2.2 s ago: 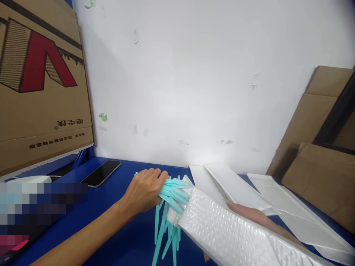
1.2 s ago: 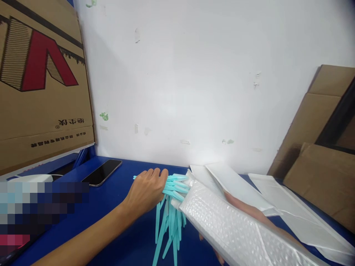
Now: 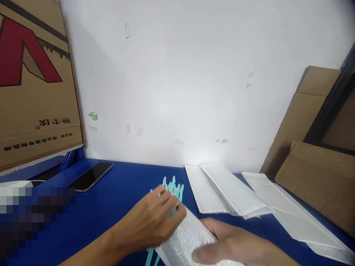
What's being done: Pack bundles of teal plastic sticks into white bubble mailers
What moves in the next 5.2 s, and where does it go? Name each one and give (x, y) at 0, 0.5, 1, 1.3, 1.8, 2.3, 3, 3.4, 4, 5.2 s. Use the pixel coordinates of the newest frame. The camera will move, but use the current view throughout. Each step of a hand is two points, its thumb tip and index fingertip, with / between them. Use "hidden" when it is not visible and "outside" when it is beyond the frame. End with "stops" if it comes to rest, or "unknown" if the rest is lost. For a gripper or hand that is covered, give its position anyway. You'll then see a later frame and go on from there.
white bubble mailer: (202, 250) (197, 242) (204, 240) (207, 240) (224, 218) (216, 221) (218, 238) (200, 247) (198, 250) (203, 187)
bundle of teal plastic sticks: (170, 200) (172, 198) (175, 196) (176, 193) hidden hidden hidden hidden hidden hidden
left hand: (170, 211)/(179, 207) (156, 210)/(183, 206) (162, 192)/(173, 188) (155, 181)/(160, 171) (163, 187)/(175, 173) (200, 234)/(202, 216) (203, 263)/(200, 250) (184, 195)/(180, 191) (180, 197)/(180, 199) (200, 178)/(199, 175)
right hand: (200, 265)/(184, 239) (196, 253)/(182, 231) (196, 228)/(188, 216) (196, 222)/(188, 212) (221, 192)/(206, 180) (220, 188)/(205, 182) (224, 176)/(213, 170) (208, 193)/(197, 189) (224, 199)/(206, 203) (177, 143)/(180, 141)

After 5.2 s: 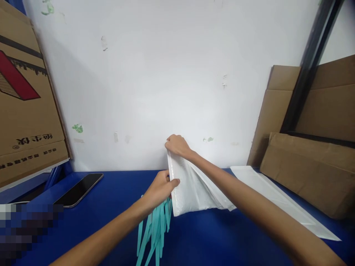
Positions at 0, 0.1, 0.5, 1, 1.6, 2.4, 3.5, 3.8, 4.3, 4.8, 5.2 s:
white bubble mailer: (189, 186) (188, 183) (194, 191) (197, 188) (197, 191) (193, 188) stops
bundle of teal plastic sticks: hidden hidden hidden hidden hidden (138, 215) (141, 194) (134, 195) (131, 191) (118, 207) (128, 194)
left hand: (184, 179)/(184, 176) (183, 178)/(184, 176) (187, 188)/(187, 180) (191, 181)/(188, 181) (180, 175)/(178, 177) (143, 198)/(142, 205) (142, 194)/(143, 197) (141, 178)/(140, 186) (143, 180)/(141, 192) (117, 226)/(111, 221) (137, 189)/(136, 188)
right hand: (164, 146)/(167, 144) (165, 150)/(167, 147) (170, 167)/(171, 163) (183, 163)/(184, 158) (200, 167)/(205, 160) (165, 249)/(152, 223) (166, 245)/(154, 227) (167, 243)/(154, 226) (169, 236)/(157, 225) (169, 237)/(158, 227) (170, 236)/(158, 228)

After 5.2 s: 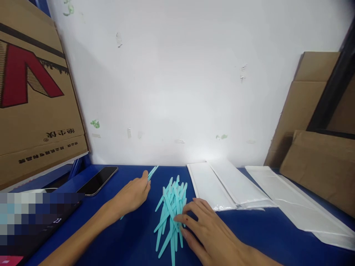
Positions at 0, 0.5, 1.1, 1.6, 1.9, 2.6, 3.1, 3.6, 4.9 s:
bundle of teal plastic sticks: (142, 187) (153, 191) (151, 189) (154, 186) (153, 183) (152, 184) (154, 190) (151, 192) (156, 199)
left hand: (150, 183)/(149, 182) (170, 193)/(157, 201) (162, 197)/(154, 200) (164, 176)/(162, 182) (163, 174)/(164, 178) (163, 184)/(159, 190) (164, 195)/(158, 201) (159, 198)/(152, 200) (161, 205)/(155, 206)
right hand: (185, 231)/(173, 222) (184, 234)/(170, 221) (181, 251)/(166, 229) (182, 246)/(168, 235) stops

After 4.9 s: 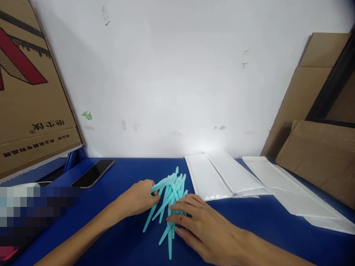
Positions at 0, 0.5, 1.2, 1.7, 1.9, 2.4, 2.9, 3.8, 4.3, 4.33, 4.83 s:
bundle of teal plastic sticks: (153, 190) (147, 181) (156, 177) (149, 175) (147, 174) (160, 193) (160, 190) (154, 188) (167, 195) (167, 195) (149, 173)
left hand: (158, 196)/(152, 197) (158, 171)/(153, 185) (165, 174)/(162, 185) (161, 164)/(157, 181) (159, 162)/(154, 179) (170, 196)/(160, 202) (166, 197)/(159, 200) (168, 171)/(159, 185) (185, 192)/(173, 205) (184, 191)/(172, 206) (161, 164)/(164, 179)
right hand: (180, 233)/(165, 224) (180, 231)/(165, 223) (183, 223)/(170, 219) (186, 213)/(174, 206) (184, 215)/(175, 208) (183, 217)/(189, 216) (191, 215)/(193, 220) (189, 196)/(188, 213) (171, 228)/(182, 242) (171, 227)/(182, 242) (192, 185)/(183, 182)

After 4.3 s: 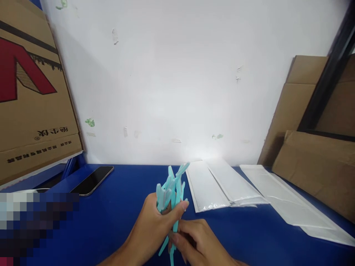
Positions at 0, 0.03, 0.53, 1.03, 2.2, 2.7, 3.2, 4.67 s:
bundle of teal plastic sticks: (166, 203) (167, 203) (150, 181) (134, 175) (134, 174) (139, 177) (140, 177) (136, 174)
left hand: (184, 200)/(172, 213) (183, 199)/(171, 214) (162, 171)/(164, 187) (150, 174)/(142, 181) (147, 170)/(147, 166) (151, 174)/(150, 171) (153, 178)/(153, 176) (149, 168)/(140, 182)
right hand: (170, 237)/(181, 252) (170, 236)/(181, 251) (191, 193)/(183, 190) (128, 145)/(120, 152) (116, 164)/(118, 157) (129, 154)/(125, 153) (134, 154)/(125, 155) (167, 127)/(166, 128)

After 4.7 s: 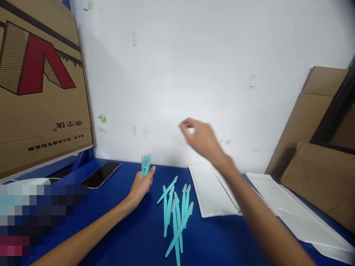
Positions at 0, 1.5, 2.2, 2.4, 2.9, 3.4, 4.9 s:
bundle of teal plastic sticks: (145, 171) (146, 170) (155, 181) (156, 181) (163, 186) (169, 191) (168, 191)
white bubble mailer: (286, 205) (292, 177) (215, 191) (214, 192) (208, 196) stops
left hand: (158, 166)/(148, 180) (158, 167)/(148, 179) (155, 172)/(150, 180) (152, 175)/(152, 179) (155, 179)/(160, 178) (157, 187)/(179, 171) (168, 193)/(185, 183)
right hand: (180, 127)/(178, 128) (276, 165)/(290, 159) (217, 209)/(205, 185) (217, 208)/(203, 188) (212, 213)/(198, 192) (211, 211)/(197, 192) (213, 208)/(198, 187)

